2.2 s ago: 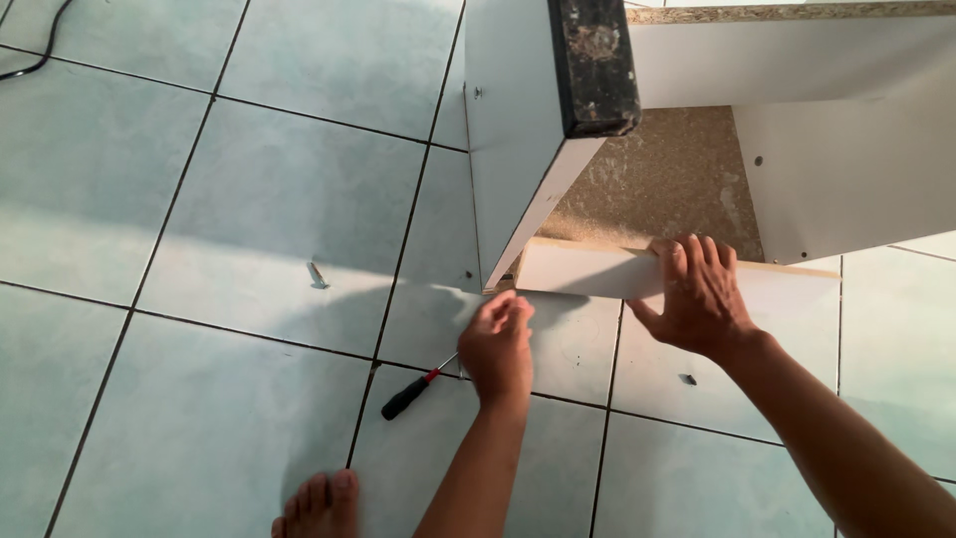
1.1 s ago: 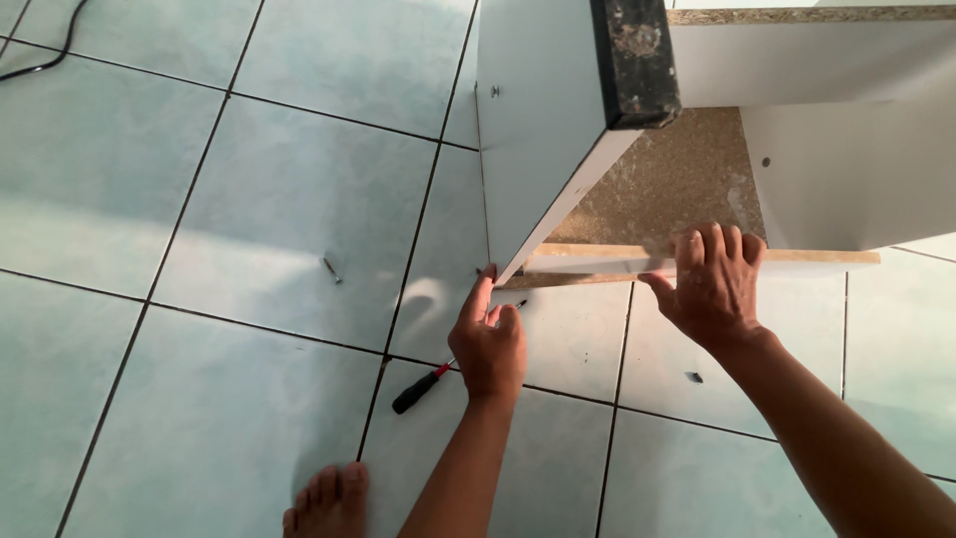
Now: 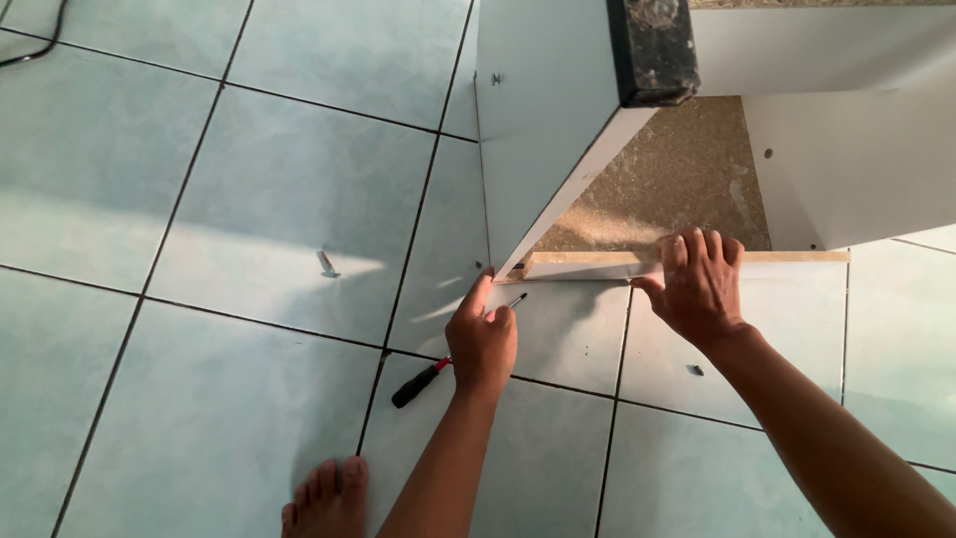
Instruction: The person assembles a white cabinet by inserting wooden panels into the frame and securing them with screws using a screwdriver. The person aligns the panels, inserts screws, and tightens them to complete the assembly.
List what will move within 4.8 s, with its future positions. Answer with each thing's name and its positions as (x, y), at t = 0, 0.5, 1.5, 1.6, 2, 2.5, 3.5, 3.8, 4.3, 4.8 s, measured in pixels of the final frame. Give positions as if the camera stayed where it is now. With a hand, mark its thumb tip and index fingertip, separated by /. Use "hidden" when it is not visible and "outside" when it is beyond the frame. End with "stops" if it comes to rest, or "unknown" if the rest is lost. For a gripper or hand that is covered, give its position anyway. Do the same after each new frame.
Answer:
white particleboard cabinet: (687, 134) (690, 133) (667, 131) stops
narrow white wooden panel: (684, 265) (682, 265) (669, 259) (673, 256) (675, 252) (688, 265) (780, 284) stops
black and red screwdriver: (441, 365) (441, 365) (441, 365) (441, 365) (441, 365) (441, 365) (594, 313) (646, 309) (735, 307) (724, 328)
left hand: (497, 311)/(490, 272) (497, 312)/(488, 280) (528, 315)/(515, 270) (536, 318)/(520, 268) (532, 315)/(510, 267) (539, 292)/(524, 265) (614, 299)/(612, 298) (650, 258)/(644, 256) (636, 389)/(638, 386) (538, 316)/(523, 314)
right hand: (635, 283)/(663, 249) (638, 282)/(669, 247) (632, 275)/(664, 247) (634, 271)/(662, 238) (631, 270)/(664, 239) (639, 285)/(667, 244) (643, 352)/(645, 310) (641, 316)/(634, 317) (707, 340)/(727, 275) (702, 307)/(705, 300)

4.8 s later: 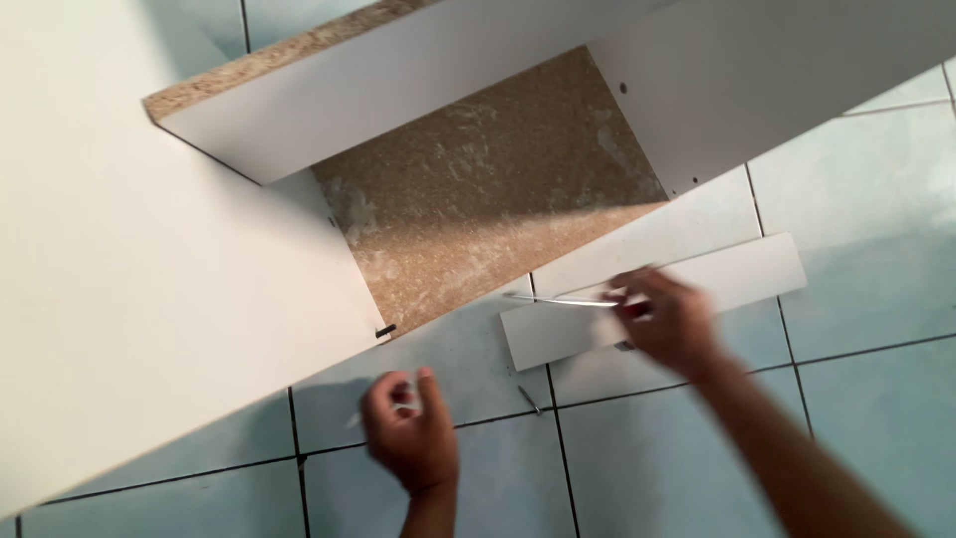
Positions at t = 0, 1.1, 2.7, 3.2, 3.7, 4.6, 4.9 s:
white particleboard cabinet: (456, 157) (456, 157) (419, 10) outside outside outside outside
black and red screwdriver: (630, 306) (513, 298) (516, 219) (617, 134) (681, 39) (603, 177) (654, 154)
left hand: (425, 370)/(408, 373) (236, 302)/(167, 288) unknown
right hand: (598, 295)/(601, 282) (505, 304)/(510, 290) (476, 189)/(472, 200) (588, 110)/(587, 138) (640, 8)/(638, 13) (545, 174)/(573, 156) (594, 156)/(629, 131)

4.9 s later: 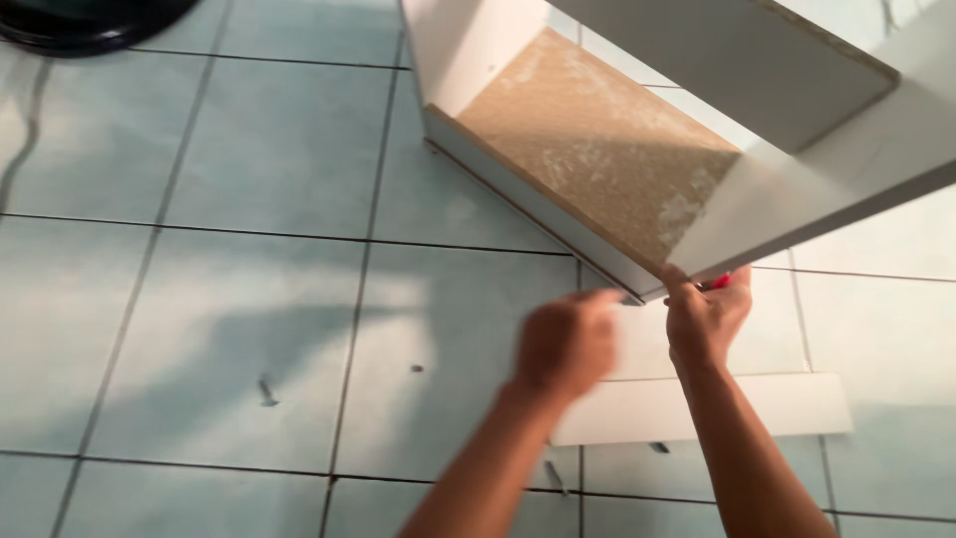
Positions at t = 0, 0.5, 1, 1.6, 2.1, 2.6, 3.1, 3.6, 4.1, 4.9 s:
white particleboard cabinet: (657, 127) (636, 138) (596, 141) (546, 144) (560, 149) (560, 150) (562, 150) (564, 151) (574, 145) (577, 146)
black and red screwdriver: (720, 281) (784, 326) (753, 371) (683, 370) (692, 373) (691, 373) (684, 381) (692, 371) (686, 363) (695, 372)
left hand: (611, 312)/(625, 292) (615, 289)/(628, 261) (642, 288)/(634, 278) (581, 284)/(587, 287) (577, 281)/(593, 285) stops
right hand: (668, 271)/(700, 258) (770, 312)/(756, 316) (754, 382)/(746, 375) (692, 379)/(681, 374) (695, 380)/(686, 378) (695, 377)/(684, 377) (692, 374)/(678, 397) (692, 374)/(692, 372) (689, 377)/(679, 362) (700, 379)/(695, 380)

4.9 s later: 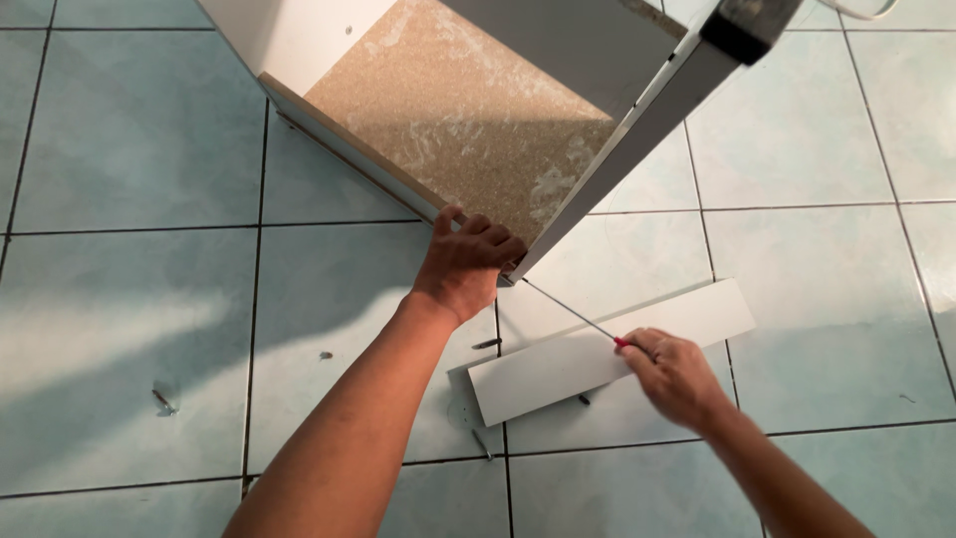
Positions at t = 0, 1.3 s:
white particleboard cabinet: (485, 112) (459, 146)
right hand: (624, 350)/(621, 350) (662, 359)/(652, 343)

